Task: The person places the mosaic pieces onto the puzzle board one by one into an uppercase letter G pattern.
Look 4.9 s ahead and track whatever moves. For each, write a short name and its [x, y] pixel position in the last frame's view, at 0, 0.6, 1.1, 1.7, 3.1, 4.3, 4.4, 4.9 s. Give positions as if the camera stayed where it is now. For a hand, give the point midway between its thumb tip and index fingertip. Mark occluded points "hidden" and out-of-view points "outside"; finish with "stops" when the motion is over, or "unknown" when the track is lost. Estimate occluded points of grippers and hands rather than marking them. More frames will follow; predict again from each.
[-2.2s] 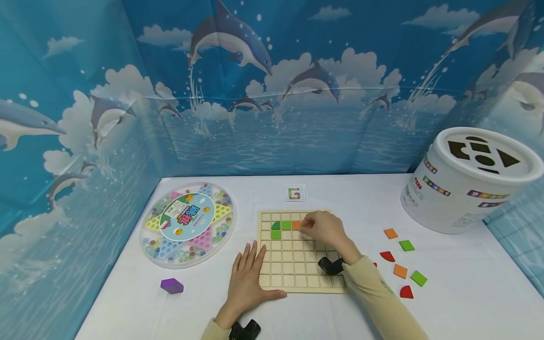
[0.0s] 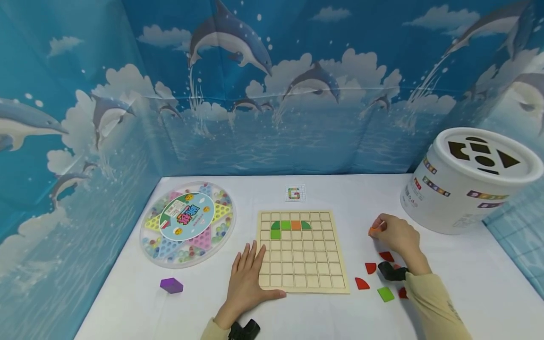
orange square tile: [374, 231] [325, 234] [290, 241] [275, 243] stops
right hand: [382, 234] [334, 235] [300, 241] [285, 242] [285, 246] [387, 236] [395, 238] [410, 244]

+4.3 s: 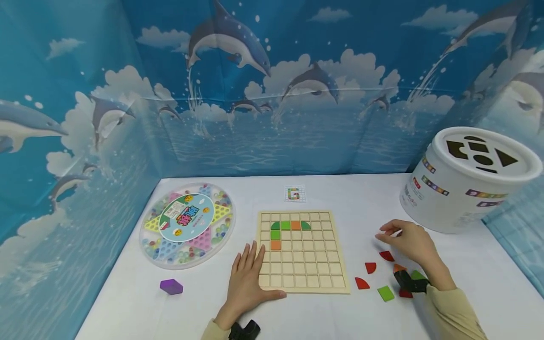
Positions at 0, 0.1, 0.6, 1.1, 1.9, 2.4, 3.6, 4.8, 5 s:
light green square tile: hidden hidden [404, 243] [401, 245] [395, 241] [337, 241] [274, 254] stops
right hand: [387, 236] [394, 237] [410, 244] [410, 249] [402, 244] [345, 243] [284, 253] [287, 257] [293, 256]

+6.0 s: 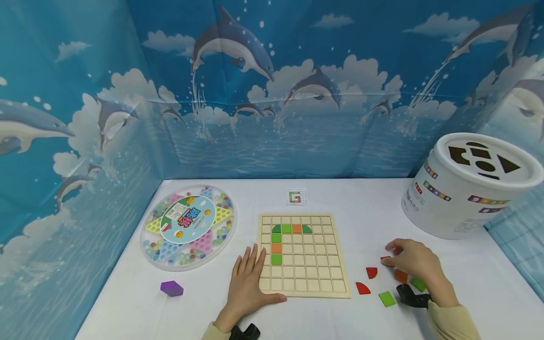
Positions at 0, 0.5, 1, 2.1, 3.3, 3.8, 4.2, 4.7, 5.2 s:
red quarter-circle tile: [386, 259] [388, 256] [389, 255] [321, 263] [286, 268] [278, 269] stops
right hand: [393, 258] [396, 260] [396, 260] [328, 266] [296, 268] [289, 270] stops

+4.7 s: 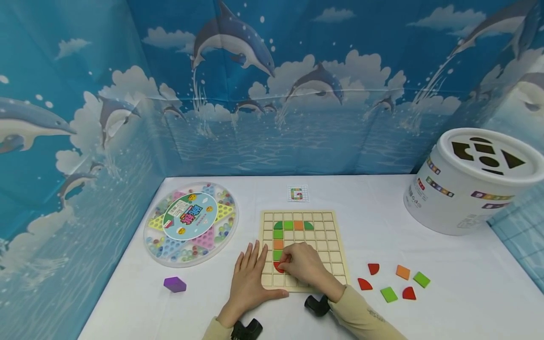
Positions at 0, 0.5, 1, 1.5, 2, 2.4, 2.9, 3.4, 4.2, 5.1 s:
light green square tile: [422, 280] [422, 280] [422, 280] [422, 280] [422, 280] [422, 280] [417, 270] [414, 262] [319, 262] [291, 264]
right hand: [288, 266] [288, 269] [294, 268] [351, 251] [402, 256] [417, 272] [423, 275] [418, 264] [324, 265] [298, 266]

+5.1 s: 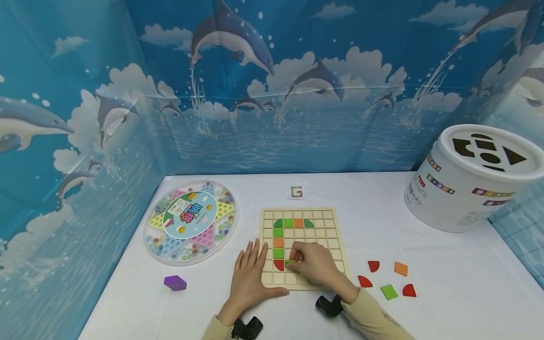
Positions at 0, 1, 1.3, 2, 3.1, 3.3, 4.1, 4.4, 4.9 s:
orange square tile: [401, 268] [401, 268] [401, 268] [401, 268] [400, 267] [401, 267] [401, 267] [403, 265] [366, 258]
right hand: [298, 264] [298, 267] [298, 267] [310, 263] [402, 268] [402, 268] [407, 269] [407, 268] [371, 262]

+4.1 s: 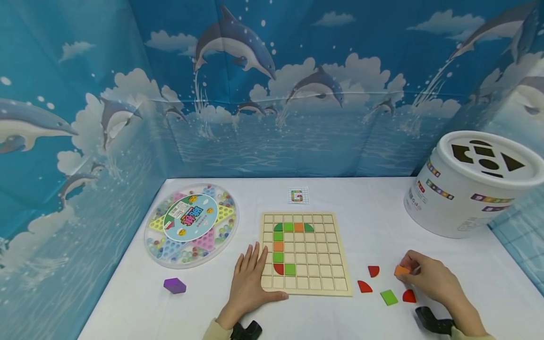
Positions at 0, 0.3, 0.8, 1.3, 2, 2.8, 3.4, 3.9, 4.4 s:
orange square tile: [401, 271] [403, 270] [366, 262] [316, 264] [302, 269] stops
right hand: [407, 273] [407, 273] [370, 266] [322, 266] [311, 267] [312, 268] [354, 259] [374, 270] [381, 273]

